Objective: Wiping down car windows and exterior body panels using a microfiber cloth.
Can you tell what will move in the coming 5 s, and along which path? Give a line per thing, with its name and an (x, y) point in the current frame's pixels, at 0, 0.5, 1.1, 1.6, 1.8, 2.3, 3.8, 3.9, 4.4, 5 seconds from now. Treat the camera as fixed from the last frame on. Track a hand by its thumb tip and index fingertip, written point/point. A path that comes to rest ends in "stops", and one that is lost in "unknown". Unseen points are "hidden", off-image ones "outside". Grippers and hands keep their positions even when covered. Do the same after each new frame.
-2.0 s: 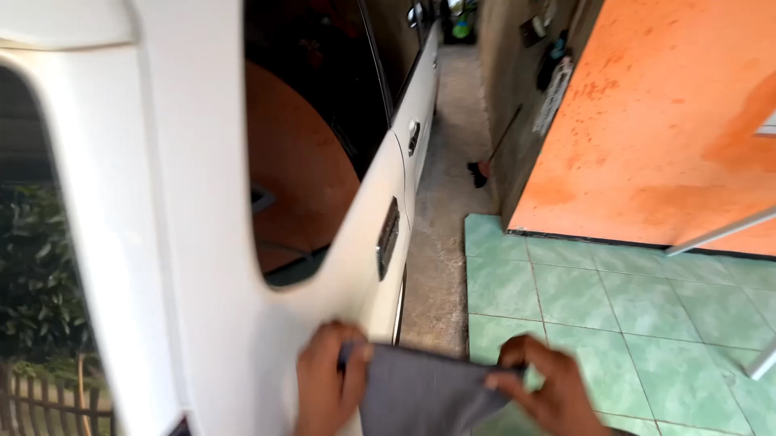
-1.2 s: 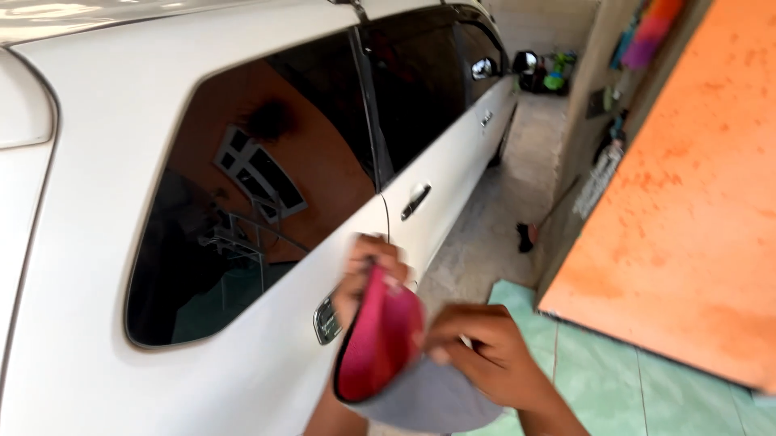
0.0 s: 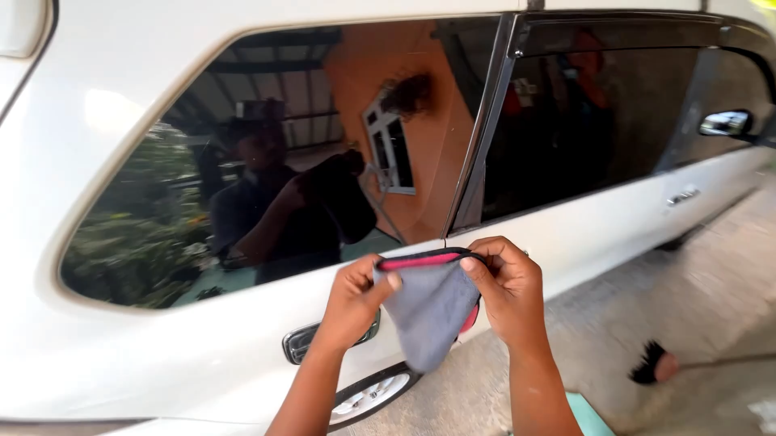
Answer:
gray and pink microfiber cloth: (429, 305) (453, 276) (435, 197) (402, 154) (465, 85) (157, 250) (143, 269) (158, 260) (134, 236) (137, 278)
left hand: (403, 279)/(393, 287) (440, 238)/(438, 252) (390, 146)/(383, 144) (292, 176)/(262, 155) (131, 250)/(89, 242) (175, 234)/(124, 220) outside outside (47, 285)/outside (49, 298)/outside
right hand: (463, 258)/(467, 264) (488, 251)/(486, 250) (435, 158)/(441, 132) (370, 151)/(372, 113) (441, 53)/(470, 29) (141, 232)/(91, 221) (92, 295)/(73, 248) (117, 273)/(89, 233) (101, 228)/(91, 192) (102, 276)/(89, 241)

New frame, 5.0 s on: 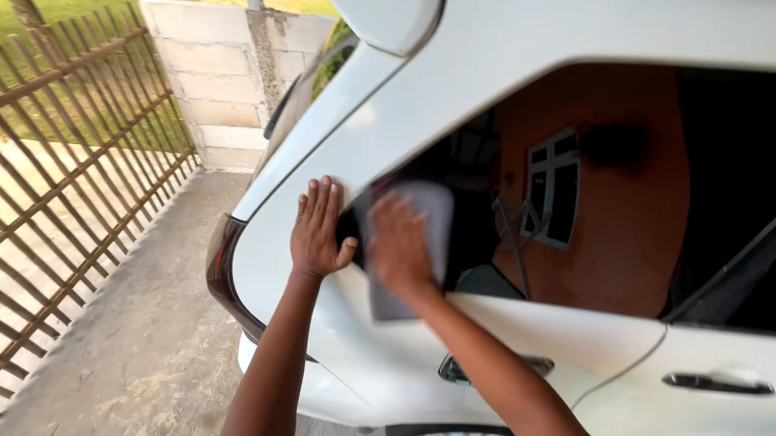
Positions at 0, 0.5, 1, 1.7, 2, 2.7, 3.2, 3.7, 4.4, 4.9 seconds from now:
gray and pink microfiber cloth: (407, 248) (423, 229) (433, 219) (389, 256) (467, 240) (484, 209) (430, 264) (418, 237) (406, 242) (615, 143)
left hand: (357, 243)/(336, 186) (352, 242)/(332, 186) (352, 242)/(330, 186) (360, 246)/(334, 187) (363, 243)/(336, 185) (369, 251)/(337, 189) stops
right hand: (379, 236)/(387, 203) (402, 213)/(421, 181) (409, 204)/(434, 170) (360, 248)/(359, 215) (433, 238)/(437, 200) (447, 203)/(457, 163) (408, 262)/(395, 234) (390, 229)/(394, 194) (381, 229)/(390, 193) (590, 107)/(644, 77)

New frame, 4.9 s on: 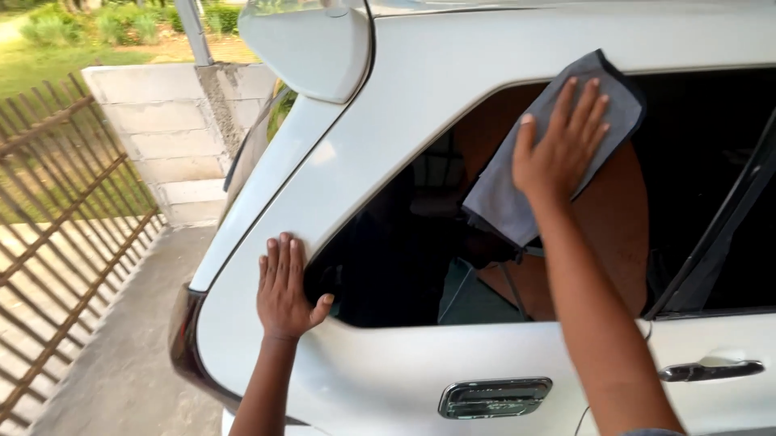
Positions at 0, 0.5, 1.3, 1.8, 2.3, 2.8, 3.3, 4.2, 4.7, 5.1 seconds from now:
gray and pink microfiber cloth: (555, 150) (410, 319) (428, 283) (610, 256) (376, 300) (595, 280) (369, 290) (594, 259) (445, 203) (443, 207)
right hand: (525, 119)/(569, 84) (382, 319)/(361, 292) (411, 286)/(390, 258) (604, 231)/(635, 213) (357, 298)/(345, 270) (567, 262)/(607, 235) (343, 298)/(339, 259) (581, 236)/(628, 221) (404, 191)/(427, 155) (403, 186)/(416, 152)

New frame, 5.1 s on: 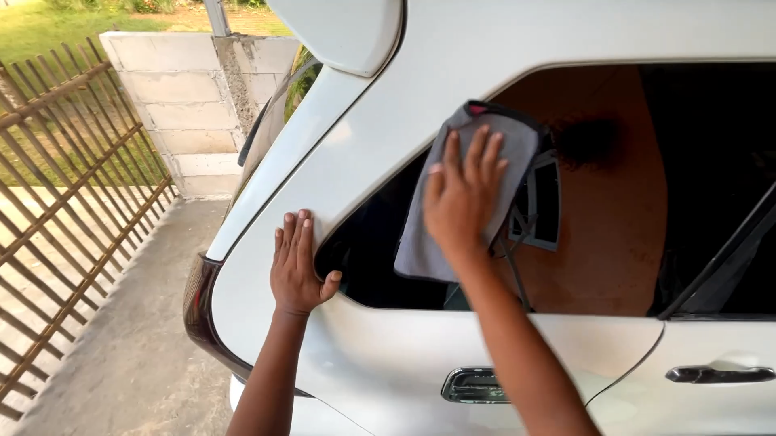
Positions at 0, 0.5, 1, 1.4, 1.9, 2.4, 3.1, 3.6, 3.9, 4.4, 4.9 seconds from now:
gray and pink microfiber cloth: (467, 194) (474, 183) (541, 247) (652, 281) (536, 252) (639, 281) outside (757, 182) (708, 259) outside (670, 279)
left hand: (344, 276)/(308, 216) (344, 276)/(306, 217) (329, 265)/(300, 216) (327, 262)/(296, 219) (372, 216)/(366, 171) (494, 140)/(486, 127) (455, 286)/(433, 241) (612, 308)/(602, 266) (599, 315)/(586, 275) (601, 314)/(583, 278) (589, 316)/(579, 280)
right hand: (428, 171)/(444, 138) (436, 161)/(463, 128) (513, 245)/(521, 208) (681, 257)/(710, 248) (506, 277)/(510, 233) (628, 257)/(670, 234) (737, 197)/(775, 161) (704, 169)/(742, 128) (652, 256)/(670, 213) (729, 142)/(771, 97) (637, 299)/(621, 252)

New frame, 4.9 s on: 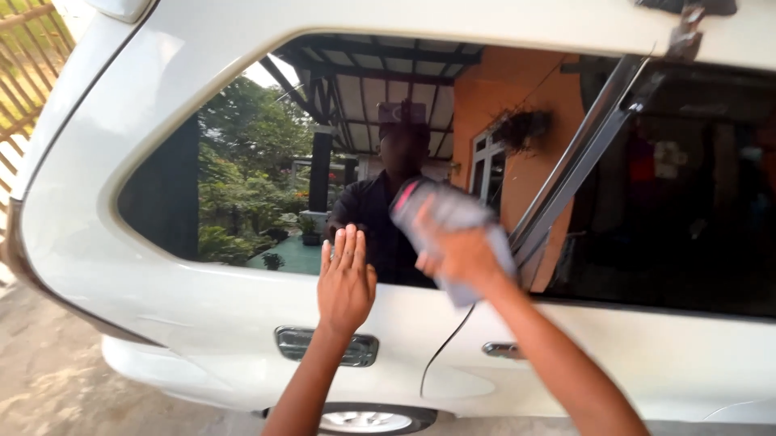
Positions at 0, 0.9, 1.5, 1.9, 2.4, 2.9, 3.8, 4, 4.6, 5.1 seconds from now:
gray and pink microfiber cloth: (453, 240) (422, 286) (433, 221) (442, 232) (474, 132) (415, 281) (392, 255) (359, 195) (434, 103) (427, 112)
left hand: (367, 265)/(360, 230) (381, 266)/(362, 231) (381, 249)/(376, 226) (463, 239)/(451, 195) (542, 128)/(543, 72) (464, 269)/(463, 235) (441, 258)/(438, 218) (400, 162)/(361, 124) (504, 98)/(484, 35) (491, 113)/(473, 49)
right hand: (420, 255)/(420, 211) (393, 293)/(387, 262) (405, 218)/(408, 183) (457, 234)/(461, 207) (541, 264)/(539, 247) (518, 290)/(545, 269) (520, 300)/(551, 278) (522, 299)/(552, 277) (530, 298)/(557, 277) (530, 298)/(556, 279)

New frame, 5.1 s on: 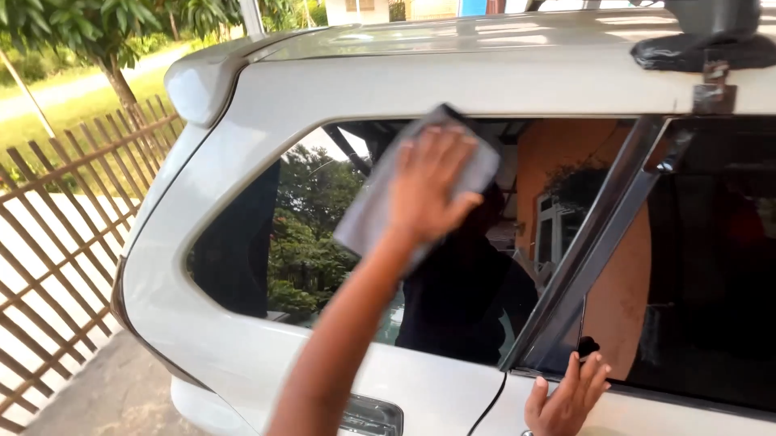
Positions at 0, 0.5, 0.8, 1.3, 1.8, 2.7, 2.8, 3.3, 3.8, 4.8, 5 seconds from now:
gray and pink microfiber cloth: (416, 189) (419, 194) (345, 186) (334, 181) (303, 211) (297, 228) (349, 194) (342, 195) (283, 221) (507, 166) (550, 169)
left hand: (473, 189)/(455, 134) (468, 189)/(464, 146) (377, 171)/(383, 131) (371, 177)/(379, 135) (336, 193)/(341, 158) (325, 203)/(315, 167) (388, 184)/(392, 146) (368, 176)/(371, 138) (308, 190)/(286, 155) (559, 170)/(572, 115) (602, 180)/(625, 129)
right hand: (543, 376)/(574, 357) (538, 378)/(573, 357) (542, 382)/(574, 359) (536, 393)/(572, 369) (538, 379)/(575, 357) (540, 374)/(575, 354) (540, 374)/(576, 355) (548, 375)/(577, 356) (544, 372)/(575, 355) (550, 367)/(585, 352) (553, 370)/(586, 354)

